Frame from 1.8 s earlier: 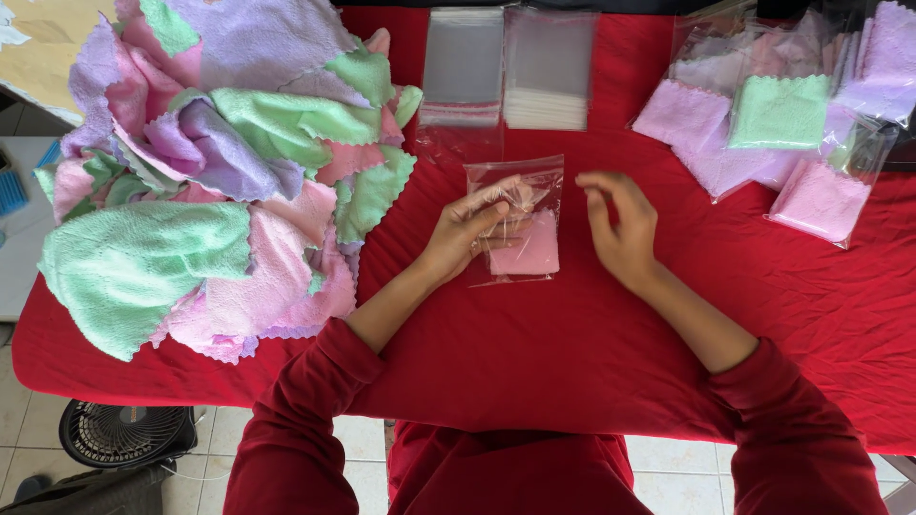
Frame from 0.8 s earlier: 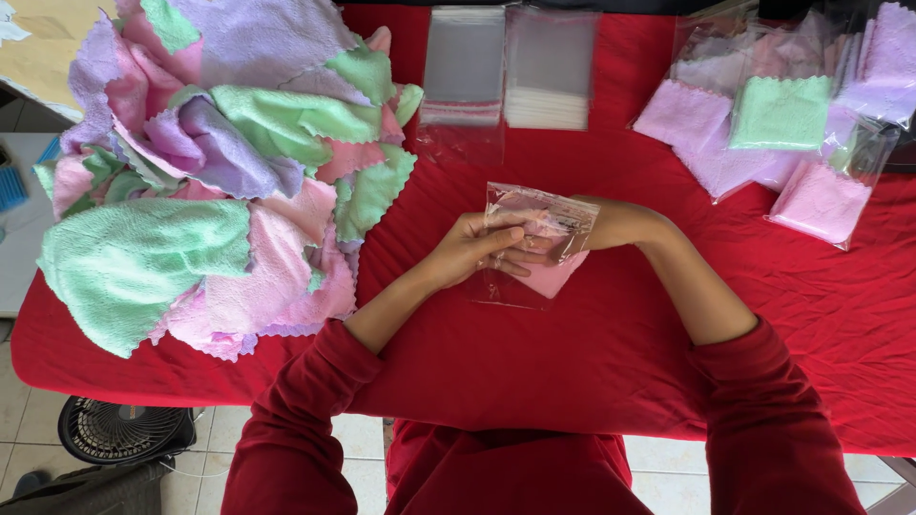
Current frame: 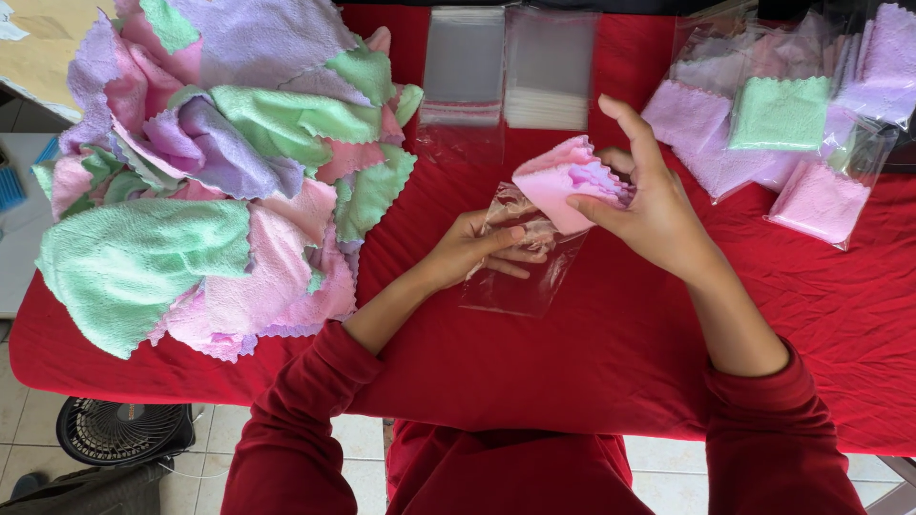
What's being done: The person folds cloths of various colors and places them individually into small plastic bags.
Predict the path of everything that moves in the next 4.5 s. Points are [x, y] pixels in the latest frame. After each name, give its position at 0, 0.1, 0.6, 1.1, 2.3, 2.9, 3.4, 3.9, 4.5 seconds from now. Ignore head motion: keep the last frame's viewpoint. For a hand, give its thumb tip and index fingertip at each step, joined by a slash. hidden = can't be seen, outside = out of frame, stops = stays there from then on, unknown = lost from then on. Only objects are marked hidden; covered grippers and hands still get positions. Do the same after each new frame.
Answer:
pink and lavender cloth: [570, 185] [568, 195] [563, 222] [553, 234] [543, 228] [531, 245] [546, 189] [558, 192] [522, 198]
clear plastic bag: [524, 252] [519, 254] [520, 259] [516, 268] [508, 260] [530, 250] [548, 194] [552, 190] [547, 200]
left hand: [519, 235]/[539, 207] [517, 232]/[535, 203] [518, 223]/[543, 221] [531, 248]/[541, 203] [526, 239]/[537, 191] [541, 270]/[547, 165] [499, 203]/[496, 121] [510, 259]/[533, 184] [524, 223]/[524, 203]
right hand: [571, 201]/[603, 102] [573, 207]/[593, 110] [564, 238]/[556, 149] [540, 241]/[544, 165] [565, 223]/[564, 174] [550, 240]/[544, 220] [580, 187]/[580, 165] [580, 204]/[590, 185] [538, 220]/[552, 203]

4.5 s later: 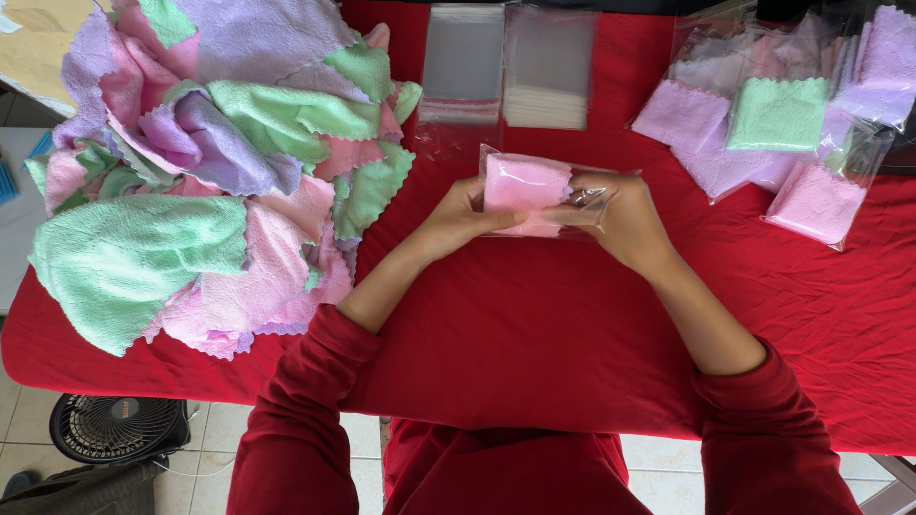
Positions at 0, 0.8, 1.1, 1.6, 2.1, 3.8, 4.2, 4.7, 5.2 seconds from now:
pink and lavender cloth: [525, 193] [533, 177] [532, 199] [803, 55] stops
clear plastic bag: [551, 195] [558, 141] [524, 179] [801, 45] stops
green and pink cloth: hidden hidden hidden hidden hidden [483, 97] [520, 269] [543, 224] [587, 328]
left hand: [525, 220]/[526, 200] [512, 194]/[500, 155] [506, 178]/[504, 161] [548, 247]/[559, 224] [564, 319]/[581, 255] outside/[429, 38] [595, 248]/[600, 203] [431, 200]/[438, 187] [450, 204]/[462, 223]
right hand: [539, 217]/[554, 200] [583, 159]/[578, 155] [565, 190]/[555, 166] [854, 38]/[870, 23] [755, 89]/[778, 61] [561, 253]/[569, 205] [581, 253]/[581, 234] [628, 197]/[622, 200] [639, 223]/[636, 219]

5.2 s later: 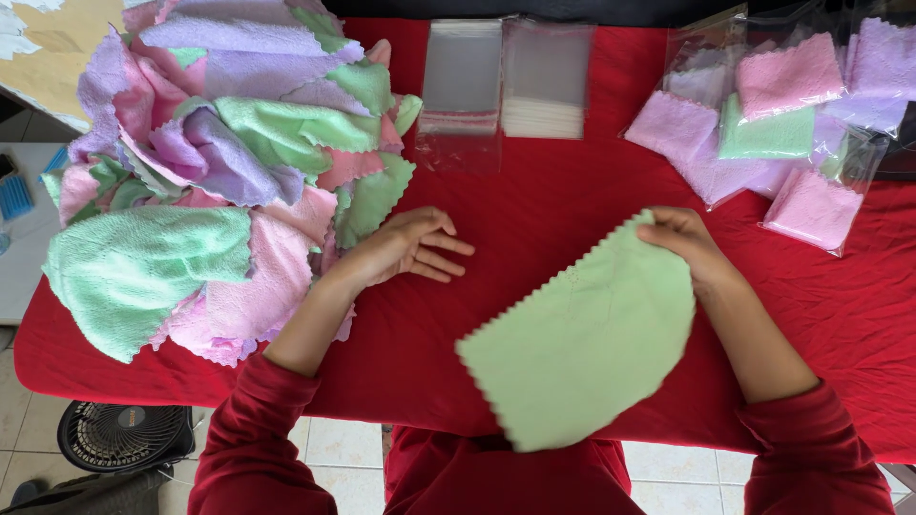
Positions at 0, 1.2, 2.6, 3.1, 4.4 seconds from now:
green and pink cloth: [584, 340] [524, 269] [566, 267] [568, 265] [539, 256]
left hand: [444, 218]/[457, 237] [443, 211]/[435, 189] [553, 254]/[551, 240] [570, 246]/[566, 237] [532, 196]/[525, 207]
right hand: [634, 234]/[631, 231] [611, 216]/[632, 190] [566, 252]/[572, 213] [582, 255]/[582, 218] [543, 265]/[550, 241]

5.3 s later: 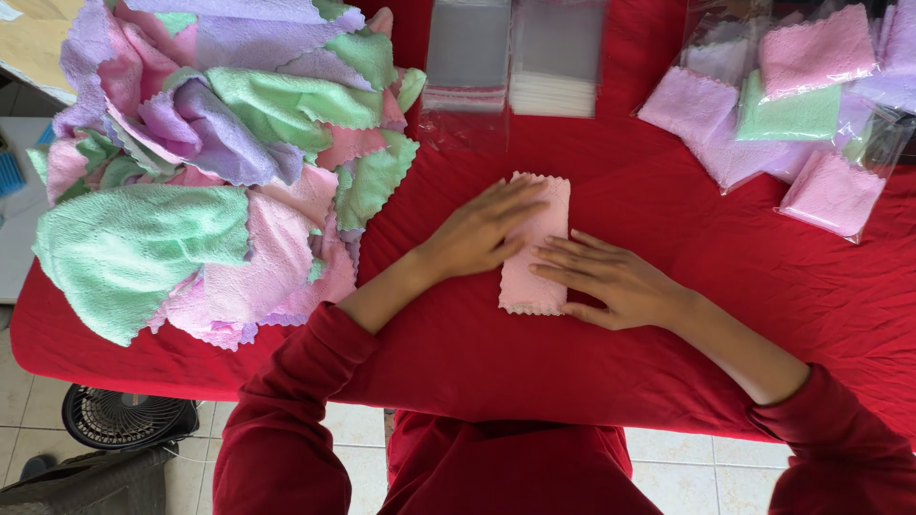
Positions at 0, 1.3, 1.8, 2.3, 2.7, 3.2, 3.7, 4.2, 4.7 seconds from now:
green and pink cloth: [535, 246] [538, 253] [541, 262] [534, 259] [534, 259] [534, 259] [534, 259] [530, 264] [571, 195]
clear plastic bag: hidden hidden hidden hidden [559, 50] [554, 51] [510, 210] [507, 217] [513, 236]
left hand: [526, 238]/[549, 206] [520, 231]/[518, 242] [544, 280]/[556, 234] [545, 304]/[560, 234] [537, 269]/[551, 214] [494, 198]/[517, 186] [489, 181]/[504, 173] [497, 202]/[505, 177] [505, 215]/[515, 192]
right hand: [563, 303]/[533, 273] [564, 239]/[555, 250] [551, 247]/[547, 259] [577, 76]/[588, 34] [593, 79]/[579, 65] [570, 106]/[563, 100] [530, 269]/[521, 261] [540, 260]/[538, 233] [583, 202]/[588, 178]

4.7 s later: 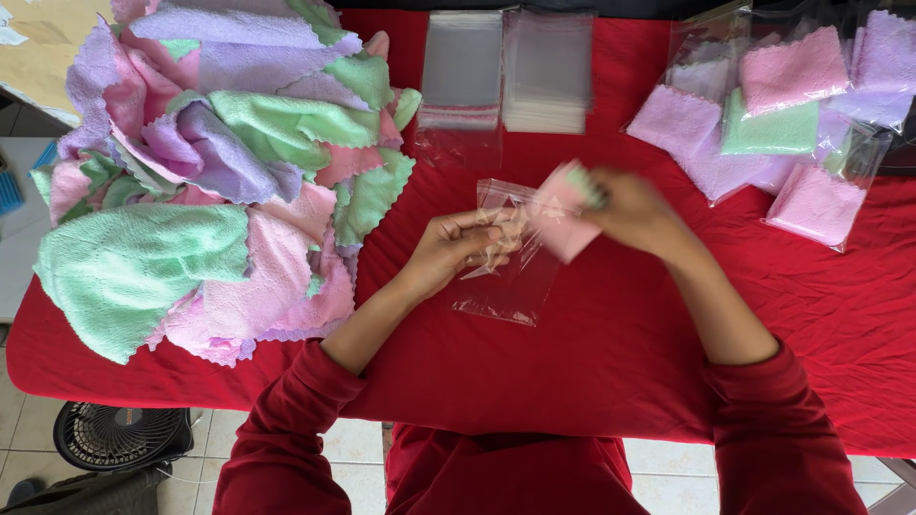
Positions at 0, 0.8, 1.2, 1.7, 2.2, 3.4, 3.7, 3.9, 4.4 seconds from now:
green and pink cloth: [564, 212] [558, 217] [563, 246] [543, 238] [551, 239] [527, 191] [524, 191] [518, 190] [511, 194]
clear plastic bag: [508, 253] [496, 261] [496, 274] [497, 268] [503, 257] [477, 156] [483, 151] [473, 153] [491, 174]
left hand: [500, 233]/[510, 210] [507, 243]/[516, 217] [513, 254]/[528, 225] [533, 248]/[533, 208] [533, 241]/[543, 207] [516, 193]/[512, 153] [506, 205]/[508, 172] [496, 193]/[490, 153] [508, 217]/[507, 187]
right hand: [576, 219]/[580, 195] [581, 225]/[575, 202] [581, 247]/[562, 223] [557, 246]/[559, 212] [566, 236]/[561, 216] [543, 206]/[542, 194] [534, 209]/[538, 191] [537, 208]/[536, 189] [540, 213]/[539, 198]

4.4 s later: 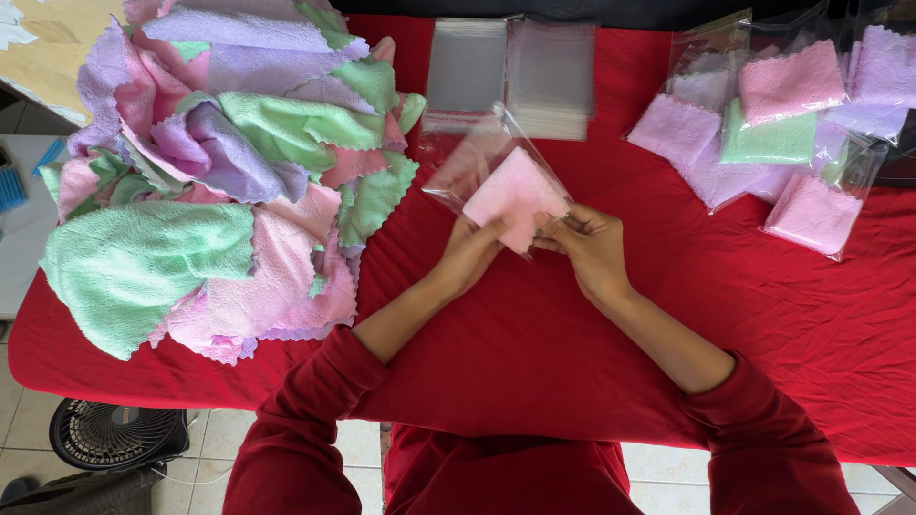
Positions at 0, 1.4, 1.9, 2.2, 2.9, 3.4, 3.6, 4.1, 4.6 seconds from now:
green and pink cloth: [515, 199] [516, 214] [591, 200] [786, 207] stops
clear plastic bag: [497, 179] [532, 210] [586, 165] [793, 184] [796, 193] stops
lavender and green cloth: [259, 49] [259, 49] [259, 49] [259, 49] [259, 49] [259, 49] [234, 29] [536, 337] [535, 298]
left hand: [512, 222]/[511, 192] [488, 195]/[488, 177] [532, 234]/[526, 205] [537, 252]/[543, 231] [549, 291]/[547, 231] [327, 57]/[346, 10] [315, 29]/[309, 5] [557, 252]/[571, 229] [562, 245]/[559, 243]
right hand: [544, 218]/[542, 204] [561, 203]/[551, 192] [624, 188]/[625, 166] [822, 209]/[836, 201] [590, 239]/[593, 206] [540, 277]/[537, 238] [540, 279]/[534, 240] [563, 268]/[553, 242] [583, 238]/[582, 230]

